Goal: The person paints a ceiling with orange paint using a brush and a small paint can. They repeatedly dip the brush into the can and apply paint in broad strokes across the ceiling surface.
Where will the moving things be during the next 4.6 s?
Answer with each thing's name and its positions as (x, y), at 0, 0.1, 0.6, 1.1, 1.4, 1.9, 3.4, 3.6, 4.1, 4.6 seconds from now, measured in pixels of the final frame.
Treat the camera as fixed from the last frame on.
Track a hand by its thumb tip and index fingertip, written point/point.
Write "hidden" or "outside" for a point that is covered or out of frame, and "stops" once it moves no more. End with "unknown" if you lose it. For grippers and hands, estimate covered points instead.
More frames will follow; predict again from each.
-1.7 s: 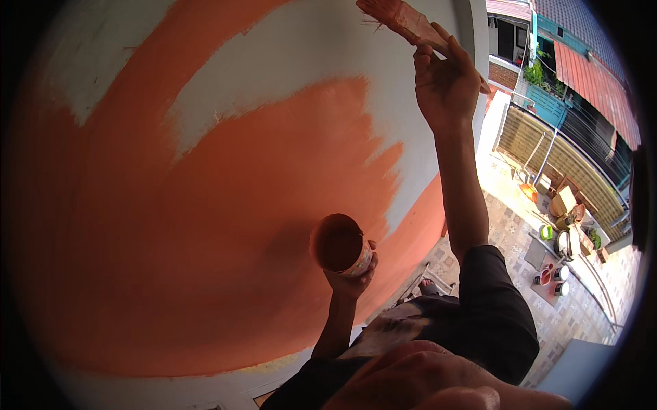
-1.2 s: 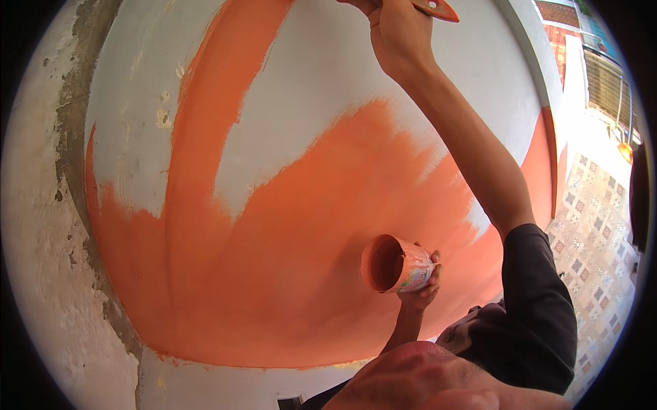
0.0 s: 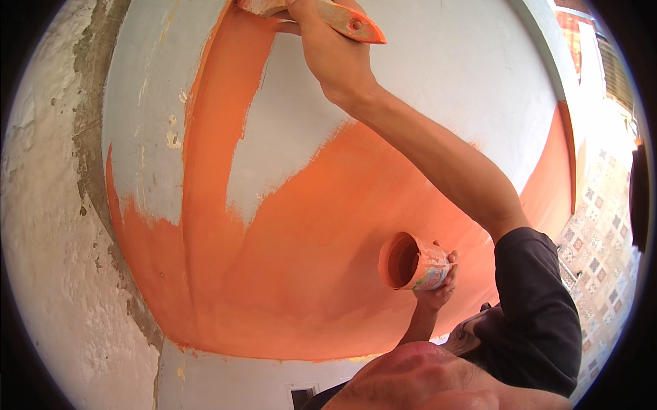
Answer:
wooden-handled paintbrush: (308, 10) (303, 19) (278, 53) (291, 88) (282, 106) (279, 122) (239, 252) (243, 257) (247, 279) (306, 267)
small can of orange paint: (415, 262) (415, 263) (412, 268) (411, 269) (409, 271) (410, 271) (387, 304) (392, 303) (394, 303) (397, 301)
left hand: (417, 262)/(437, 242) (417, 264)/(437, 243) (413, 267)/(432, 248) (413, 273)/(431, 251) (411, 275)/(428, 253) (412, 275)/(427, 253) (388, 310)/(410, 292) (391, 307)/(411, 290) (393, 307)/(409, 293) (394, 304)/(409, 285)
right hand: outside (277, 1)/(265, 4) (268, 55)/(268, 30) (276, 95)/(281, 59) (269, 110)/(275, 77) (268, 130)/(274, 96) (246, 262)/(234, 245) (250, 270)/(235, 253) (255, 288)/(238, 276) (310, 268)/(301, 253)

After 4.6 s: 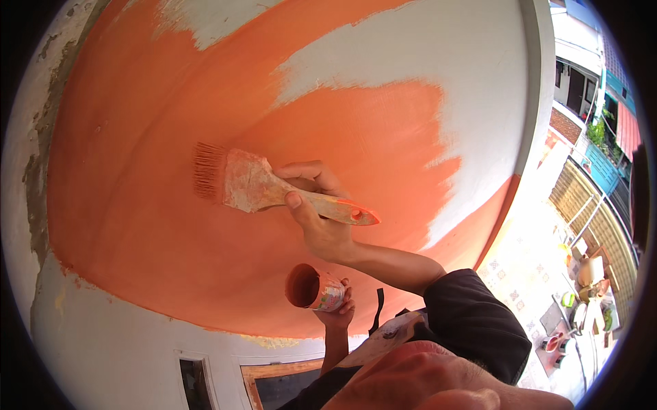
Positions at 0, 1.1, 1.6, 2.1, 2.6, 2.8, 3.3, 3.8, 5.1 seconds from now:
wooden-handled paintbrush: (279, 192) (299, 68) (481, 12) (223, 189) (313, 86) (216, 208) (243, 165) (404, 55) (415, 1)
small can of orange paint: (315, 289) (326, 282) stops
left hand: (310, 292)/(332, 274) (311, 286)/(340, 271) (311, 286)/(338, 268) (311, 276)/(340, 268) (311, 280)/(339, 267) (313, 277)/(343, 270) (309, 280)/(341, 269) (307, 281)/(335, 268) (311, 277)/(339, 269)
right hand: (286, 194)/(278, 172) (298, 57)/(293, 48) outside (210, 184)/(189, 182) (298, 79)/(279, 56) (209, 189)/(184, 181) (251, 152)/(229, 145) (341, 55)/(341, 34) outside

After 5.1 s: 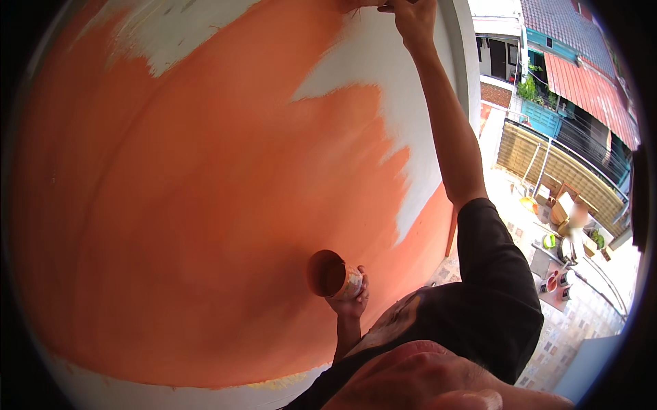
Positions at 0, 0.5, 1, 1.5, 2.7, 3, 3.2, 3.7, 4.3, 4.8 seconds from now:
wooden-handled paintbrush: (376, 3) (348, 19) (339, 9) hidden hidden outside (311, 76) (393, 32) (374, 212) (388, 211)
small can of orange paint: (335, 276) (339, 269) (340, 266) (339, 269) (340, 269) (340, 270) (338, 268) (339, 270) (344, 271) (353, 273)
right hand: outside (335, 12)/outside outside outside outside outside (297, 75)/(289, 67) (374, 26)/(378, 20) (372, 208)/(373, 203) (390, 203)/(387, 201)

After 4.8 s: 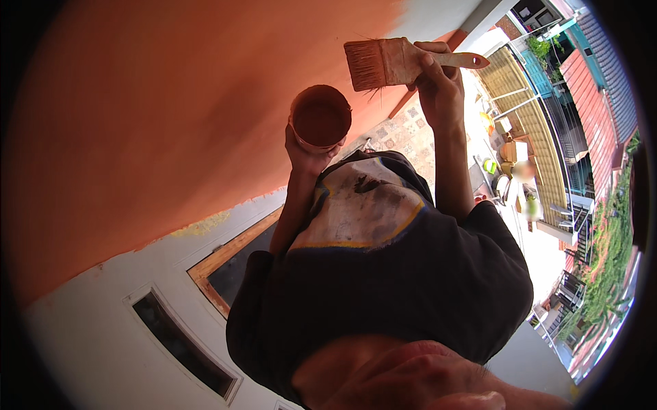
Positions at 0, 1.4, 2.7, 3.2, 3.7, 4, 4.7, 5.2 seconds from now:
wooden-handled paintbrush: (413, 61) (348, 89) (319, 116) (305, 126) (338, 90) (341, 93) (392, 53) (348, 58)
small can of orange paint: (320, 119) (291, 134) (318, 127) (314, 128) (320, 113) (315, 93) (327, 80) (314, 90)
left hand: (285, 116)/(327, 104) (262, 135)/(300, 116) (274, 117)/(313, 100) (274, 121)/(309, 112) (275, 113)/(315, 101) (272, 100)/(311, 87) (276, 93)/(316, 79) (270, 95)/(307, 80)
right hand: (424, 55)/(412, 48) (342, 96)/(335, 83) (323, 128)/(316, 116) (311, 134)/(307, 124) (327, 110)/(314, 93) (336, 89)/(306, 79) (359, 61)/(353, 49) (339, 52)/(335, 50)

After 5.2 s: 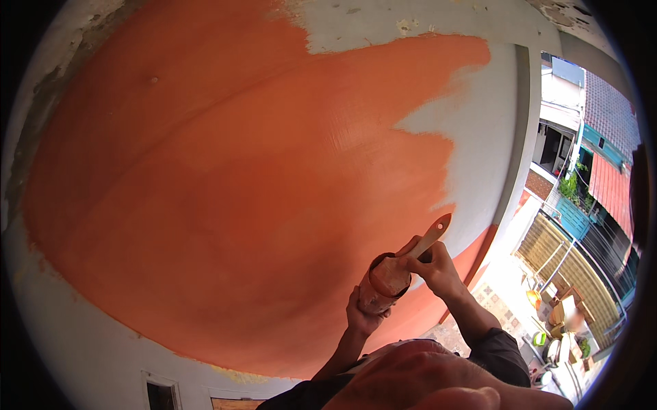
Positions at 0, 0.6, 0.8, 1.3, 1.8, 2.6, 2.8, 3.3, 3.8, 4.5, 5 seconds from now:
wooden-handled paintbrush: (409, 259) (427, 169) (455, 93) outside outside (515, 21) (500, 15) outside outside outside outside
small can of orange paint: (383, 285) (367, 246) (363, 243) (363, 251) (361, 252) (360, 256) (363, 256) (358, 260) (353, 264) stops
left hand: (352, 285)/(379, 278) (341, 255)/(378, 246) (341, 252)/(376, 243) (340, 260)/(377, 249) (339, 262)/(374, 249) (340, 263)/(375, 254) (343, 262)/(379, 254) (339, 268)/(374, 257) (332, 274)/(368, 262) stops
right hand: (404, 256)/(401, 254) (444, 156)/(436, 158) (473, 88)/(463, 85) outside outside outside outside outside outside outside outside

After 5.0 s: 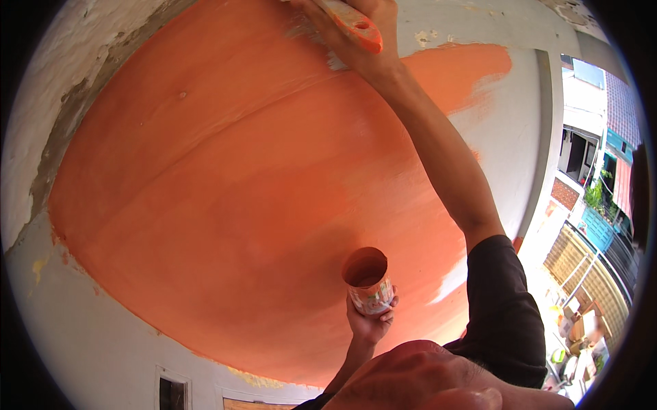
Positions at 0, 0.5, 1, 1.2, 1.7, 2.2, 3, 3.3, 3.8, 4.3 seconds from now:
wooden-handled paintbrush: (337, 12) (405, 9) (444, 13) (449, 3) outside outside outside outside hidden hidden

